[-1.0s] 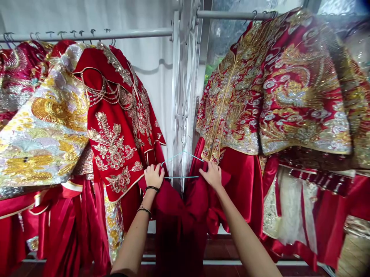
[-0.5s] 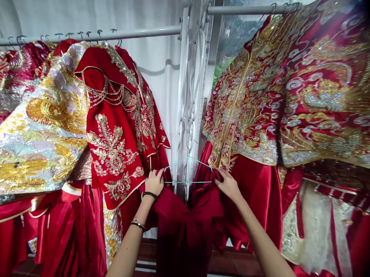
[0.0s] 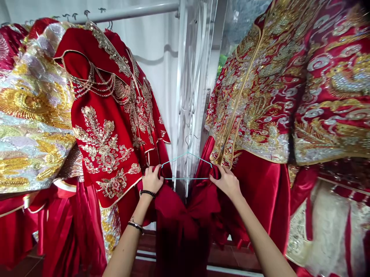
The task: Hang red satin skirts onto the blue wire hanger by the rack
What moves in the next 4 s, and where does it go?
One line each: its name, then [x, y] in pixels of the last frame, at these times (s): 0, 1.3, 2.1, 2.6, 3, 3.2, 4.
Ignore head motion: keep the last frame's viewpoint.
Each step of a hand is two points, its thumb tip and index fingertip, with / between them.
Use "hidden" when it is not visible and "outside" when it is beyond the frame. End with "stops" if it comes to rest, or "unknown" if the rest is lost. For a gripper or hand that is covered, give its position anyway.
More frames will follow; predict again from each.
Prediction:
dark red satin dress: [184, 228] [187, 227] [188, 226] [188, 225] [185, 220] [183, 222] [181, 226]
left hand: [160, 176]/[160, 165] [160, 176]/[160, 166] [159, 171]/[158, 164] [150, 173]/[156, 169] [140, 166]/[143, 165] [138, 170]/[142, 169] [138, 173]/[146, 169]
right hand: [212, 175]/[216, 165] [218, 177]/[217, 166] [217, 176]/[218, 169] [225, 174]/[219, 166] [230, 173]/[226, 171] [232, 173]/[226, 170] [218, 173]/[218, 170]

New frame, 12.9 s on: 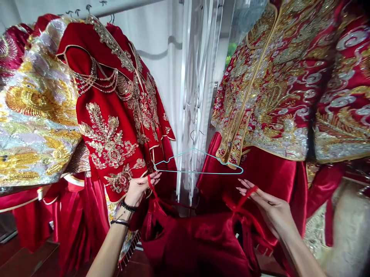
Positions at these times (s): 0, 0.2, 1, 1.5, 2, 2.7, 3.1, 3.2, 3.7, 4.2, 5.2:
dark red satin dress: [197, 245] [193, 243] [191, 223] [192, 225] [193, 213] [192, 209] [190, 217] [192, 220] [193, 221] [192, 222] [187, 226]
right hand: [252, 193]/[248, 184] [241, 187]/[239, 177] [230, 174]/[228, 167] [223, 174]/[221, 168] [211, 174]/[208, 169] [216, 174]/[212, 170] [217, 176]/[215, 172] [221, 176]/[218, 172] [248, 174]/[245, 170] [233, 169]/[231, 165] [222, 169]/[221, 160]

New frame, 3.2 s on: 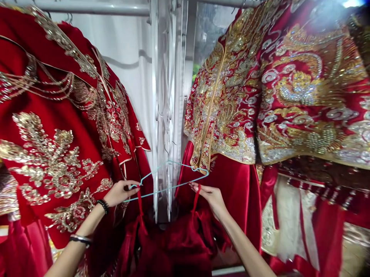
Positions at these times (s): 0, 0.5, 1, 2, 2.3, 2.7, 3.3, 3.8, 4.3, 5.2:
dark red satin dress: [171, 246] [171, 248] [170, 250] [165, 255] [170, 265] [171, 268] [170, 273] [169, 276] [165, 267] [166, 250]
left hand: [140, 189]/[141, 186] [136, 176]/[133, 180] [138, 177]/[136, 180] [140, 205]/[140, 202] [139, 236]/[132, 235] [135, 237]/[133, 233] [138, 207]/[129, 204] [133, 209]/[128, 200] [120, 195]/[119, 187] [135, 185]/[134, 176]
right hand: [196, 188]/[193, 183] [218, 183]/[215, 178] [205, 179]/[203, 175] [197, 180]/[195, 170] [205, 212]/[200, 210] [212, 230]/[209, 227] [199, 207]/[201, 212] [202, 197]/[197, 192] [195, 182]/[193, 177] [190, 183]/[188, 177]

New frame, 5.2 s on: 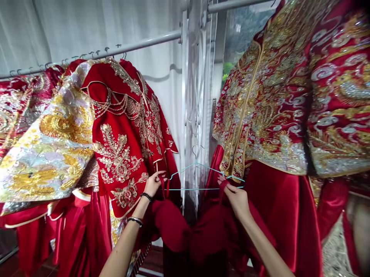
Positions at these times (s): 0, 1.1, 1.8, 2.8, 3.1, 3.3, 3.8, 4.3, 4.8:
dark red satin dress: [194, 242] [202, 243] [195, 246] [196, 262] [192, 255] [191, 252] [190, 249] [200, 251] [196, 252]
left hand: [166, 180]/[165, 173] [175, 179]/[173, 178] [167, 181]/[170, 177] [158, 197]/[155, 195] [153, 194]/[147, 194] [155, 190]/[152, 189] [165, 181]/[164, 180] [176, 176]/[176, 176] [173, 173]/[173, 174]
right hand: [219, 186]/[217, 181] [236, 181]/[235, 180] [227, 182]/[224, 182] [204, 175]/[206, 166] [203, 170]/[203, 167] [202, 169]/[200, 167] [207, 174]/[199, 169] [218, 173]/[212, 166] [233, 191]/[239, 193]

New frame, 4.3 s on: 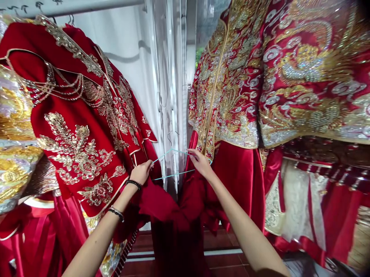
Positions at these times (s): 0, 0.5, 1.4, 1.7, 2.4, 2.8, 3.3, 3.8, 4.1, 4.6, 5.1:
dark red satin dress: [178, 227] [175, 228] [180, 222] [177, 222] [175, 225] [172, 225] [172, 220] [173, 220] [174, 222] [175, 224] [177, 221]
left hand: [153, 165]/[154, 165] [151, 163]/[151, 164] [154, 163]/[155, 163] [152, 165]/[154, 163] [152, 183]/[152, 170] [148, 167]/[146, 164] [157, 171]/[150, 161] [157, 165]/[147, 170] [157, 166]/[147, 170] [150, 166]/[147, 172] [150, 168]/[148, 173]
right hand: [192, 156]/[187, 151] [206, 170]/[211, 171] [199, 151]/[199, 152] [194, 151]/[195, 156] [190, 158]/[190, 156] [190, 161]/[187, 159] [191, 160]/[191, 160] [189, 161]/[193, 161] [189, 161]/[194, 161] [193, 160]/[194, 162] [194, 160]/[195, 161]

